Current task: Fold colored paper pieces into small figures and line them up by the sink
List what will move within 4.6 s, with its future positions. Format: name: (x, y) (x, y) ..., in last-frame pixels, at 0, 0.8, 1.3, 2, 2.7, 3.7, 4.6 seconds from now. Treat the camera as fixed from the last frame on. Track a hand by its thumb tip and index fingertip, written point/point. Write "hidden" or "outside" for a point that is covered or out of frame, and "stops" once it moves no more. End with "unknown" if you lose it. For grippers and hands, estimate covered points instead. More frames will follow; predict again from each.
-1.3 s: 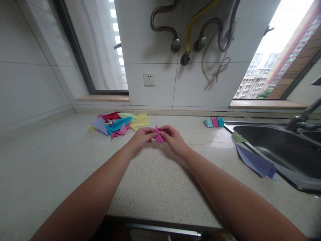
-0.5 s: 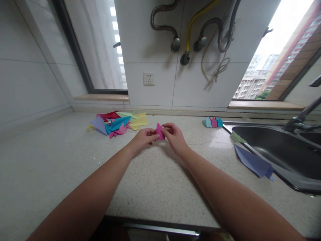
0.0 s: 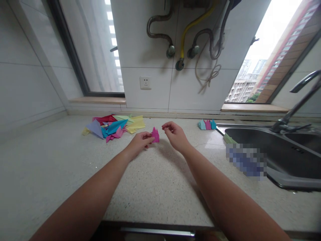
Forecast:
magenta folded paper figure: (155, 136) (174, 127) (192, 124) (195, 125) stops
left hand: (155, 138)/(155, 138) (175, 128)/(173, 129) (193, 125)/(191, 126) (195, 128)/(194, 126) (197, 128)/(198, 128) (193, 114)/(196, 114) (157, 150)/(163, 145)
right hand: (165, 129)/(162, 128) (195, 138)/(192, 136) (192, 136)/(190, 135) (191, 138)/(189, 136) (190, 138)/(188, 137) (190, 139)/(188, 137) (185, 142)/(182, 141)

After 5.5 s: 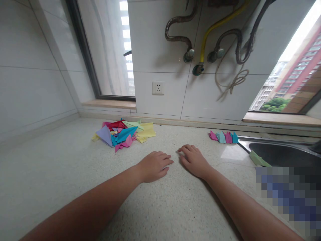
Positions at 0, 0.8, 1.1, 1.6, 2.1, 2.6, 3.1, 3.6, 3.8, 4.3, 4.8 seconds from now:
light pink folded paper figure: (128, 141) (128, 141) (132, 140) (140, 142) (133, 136) (130, 127) (119, 125) (115, 123) (131, 125) (168, 160) (168, 165)
blue paper airplane: (124, 135) (124, 135) (124, 135) (147, 135) (140, 130) (133, 121) (131, 126) (130, 144) stops
left hand: (169, 170)/(174, 164) (132, 137)/(131, 132) (132, 144)/(131, 137) (141, 144)/(142, 135) (136, 134)/(134, 132) (127, 127)/(127, 126) (126, 126)/(122, 122) (124, 120)/(122, 121) (133, 121)/(135, 124) (168, 154)/(171, 157) (170, 160)/(172, 162)
right hand: (182, 158)/(178, 153) (181, 162)/(175, 159) stops

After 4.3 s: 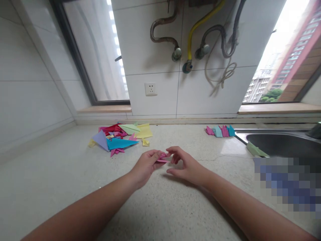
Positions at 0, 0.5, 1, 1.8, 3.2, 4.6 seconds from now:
light pink folded paper figure: (162, 158) (163, 163) (165, 161) (165, 162) (167, 168) (171, 166)
left hand: (162, 152)/(166, 154) (165, 158)/(167, 159) (169, 168)/(170, 160) (167, 163)/(171, 160) (167, 164)/(163, 171) (171, 177)/(168, 180)
right hand: (169, 171)/(168, 152) (170, 159)/(170, 157) (173, 158)/(174, 160) (170, 162)/(172, 162) (169, 170)/(175, 178) (168, 172)/(170, 171)

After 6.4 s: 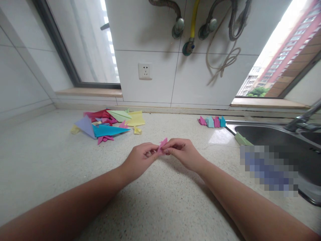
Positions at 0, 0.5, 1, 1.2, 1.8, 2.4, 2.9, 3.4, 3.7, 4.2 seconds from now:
light pink folded paper figure: (162, 147) (161, 148) (157, 150) (158, 151) (157, 153) (160, 155) (159, 151) (160, 148) (160, 148) (161, 144)
right hand: (164, 151)/(162, 150) (162, 154)/(162, 150) (162, 149)/(164, 150) (162, 151)/(163, 153) (163, 153)/(164, 152) (163, 155)/(163, 156) (163, 152)/(164, 152) (163, 148)/(163, 146) stops

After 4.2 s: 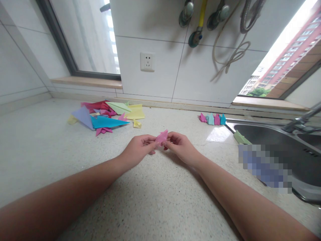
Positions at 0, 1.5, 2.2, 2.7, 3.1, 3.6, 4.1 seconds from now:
light pink folded paper figure: (161, 139) (160, 136) (160, 136) (162, 132) (183, 115) (198, 116) (197, 117)
left hand: (160, 143)/(162, 141) (158, 142)/(154, 141) (158, 143)/(153, 138) (159, 137)/(156, 134) (182, 118)/(179, 116) (196, 119)/(195, 116) (195, 120)/(195, 117)
right hand: (162, 143)/(162, 142) (164, 143)/(166, 141) (164, 143)/(167, 141) (176, 131)/(176, 132) (200, 121)/(198, 123) (216, 121)/(213, 123) (218, 122)/(214, 122)

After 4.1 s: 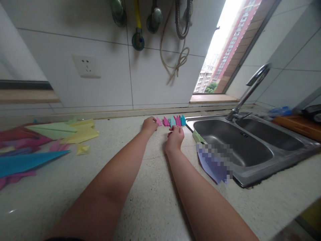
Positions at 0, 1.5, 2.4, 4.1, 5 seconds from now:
left hand: (158, 125)/(157, 122) (161, 125)/(161, 125) (160, 126)/(161, 123) (166, 128)/(166, 124) (128, 178)/(135, 159)
right hand: (174, 126)/(172, 127) (171, 126)/(169, 128) (161, 128)/(159, 131) unknown

